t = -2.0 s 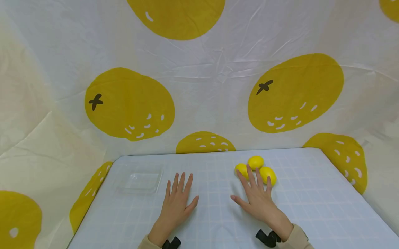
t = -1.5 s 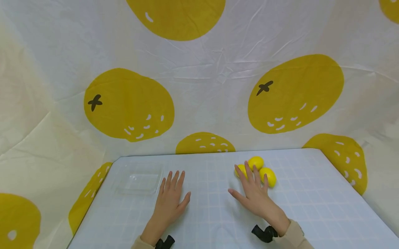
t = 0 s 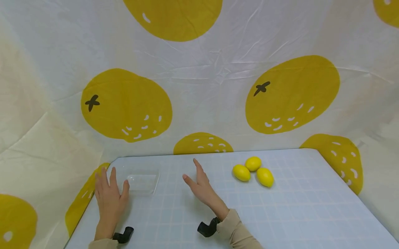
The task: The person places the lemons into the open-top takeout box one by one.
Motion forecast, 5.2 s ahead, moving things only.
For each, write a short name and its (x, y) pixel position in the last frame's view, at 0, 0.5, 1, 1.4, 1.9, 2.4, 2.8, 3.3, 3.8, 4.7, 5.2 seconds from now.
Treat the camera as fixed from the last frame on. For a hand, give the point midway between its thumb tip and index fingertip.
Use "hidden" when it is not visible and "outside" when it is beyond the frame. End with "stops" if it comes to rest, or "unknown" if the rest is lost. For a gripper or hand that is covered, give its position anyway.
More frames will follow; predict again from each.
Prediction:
clear plastic takeout box: (137, 179) (137, 179) (137, 179) (137, 179) (142, 178) (148, 179) (154, 179) (161, 181) (170, 181) (194, 184) (203, 185)
left hand: (116, 176) (102, 183) (103, 183) (108, 182) (114, 182) (122, 182) (128, 182) (135, 183) (147, 182) (169, 186) (179, 187)
right hand: (188, 168) (168, 178) (158, 184) (156, 186) (157, 186) (163, 186) (169, 188) (177, 190) (189, 190) (215, 193) (226, 193)

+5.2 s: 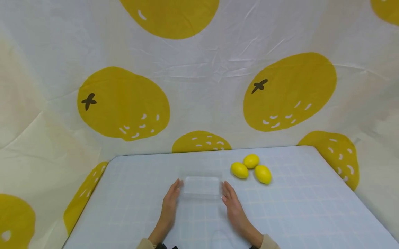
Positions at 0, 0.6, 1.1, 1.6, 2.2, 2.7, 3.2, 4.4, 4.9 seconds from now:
left hand: (177, 186) (185, 188) (183, 186) (183, 178) (190, 183) stops
right hand: (224, 191) (231, 188) (237, 184) (243, 166) (238, 171) (236, 173) (237, 175) (235, 172) (240, 168)

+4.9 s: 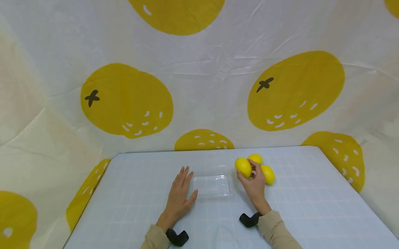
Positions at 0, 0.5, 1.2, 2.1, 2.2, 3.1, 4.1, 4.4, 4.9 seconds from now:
yellow lemon: (243, 167) (233, 165) (202, 172) (199, 178) (199, 178) (199, 184) stops
right hand: (243, 168) (231, 165) (201, 174) (198, 180) (198, 180) (196, 181) (196, 180) (199, 177) (221, 165)

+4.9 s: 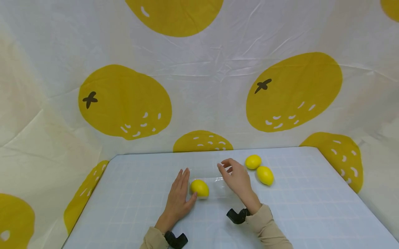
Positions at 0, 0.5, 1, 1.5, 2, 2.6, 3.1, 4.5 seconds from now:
yellow lemon: (265, 176) (265, 176) (265, 176) (265, 175) (265, 175) (263, 178) (258, 178) (239, 172)
right hand: (219, 166) (252, 157) (271, 159) (267, 167) (264, 172) (260, 176) (255, 179) (235, 174)

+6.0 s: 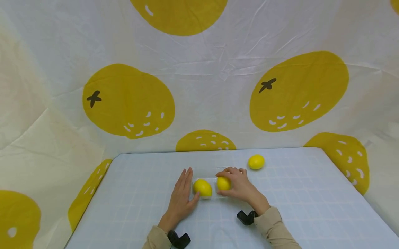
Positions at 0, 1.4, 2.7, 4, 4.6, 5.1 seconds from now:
right hand: (217, 186) (218, 185) (240, 163) (251, 166) (248, 168) (246, 166)

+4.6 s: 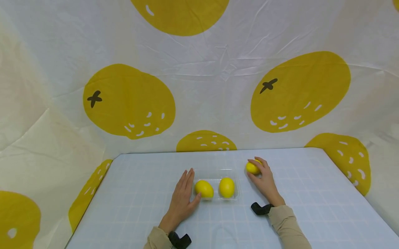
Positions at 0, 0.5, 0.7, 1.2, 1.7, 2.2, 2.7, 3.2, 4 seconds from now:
yellow lemon: (253, 167) (251, 165) (248, 163) (232, 162) (215, 171) (213, 174) (212, 176) stops
right hand: (249, 168) (247, 167) (243, 164) (226, 162) (208, 172) (207, 175) (208, 175) (207, 178) (208, 179)

